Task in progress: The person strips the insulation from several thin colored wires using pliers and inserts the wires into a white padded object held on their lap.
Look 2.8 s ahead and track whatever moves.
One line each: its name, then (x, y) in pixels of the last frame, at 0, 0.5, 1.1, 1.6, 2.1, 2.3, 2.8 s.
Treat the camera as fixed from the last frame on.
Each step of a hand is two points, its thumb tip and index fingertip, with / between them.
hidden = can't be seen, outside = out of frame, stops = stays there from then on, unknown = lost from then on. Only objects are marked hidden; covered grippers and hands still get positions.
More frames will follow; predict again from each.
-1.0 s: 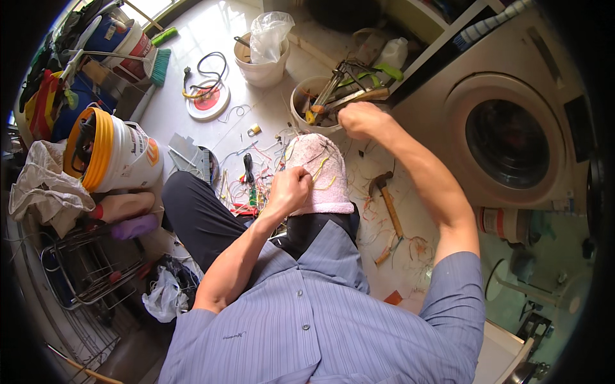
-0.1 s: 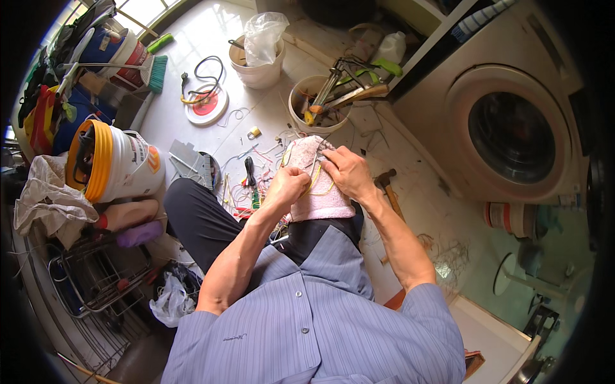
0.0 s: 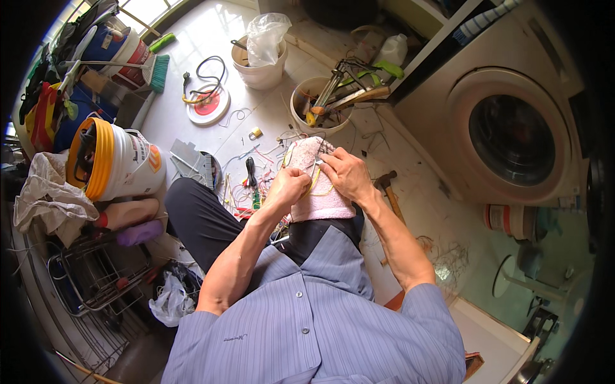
thin dark wire: (315, 161) (312, 161) (305, 177) (299, 187) (297, 182) (299, 174) (305, 177)
left hand: (308, 179)/(309, 184) (305, 180)/(306, 185) (293, 200)/(294, 205) (279, 226)/(278, 228) (257, 270)/(257, 270) (251, 263)/(248, 260) (298, 199)/(300, 202)

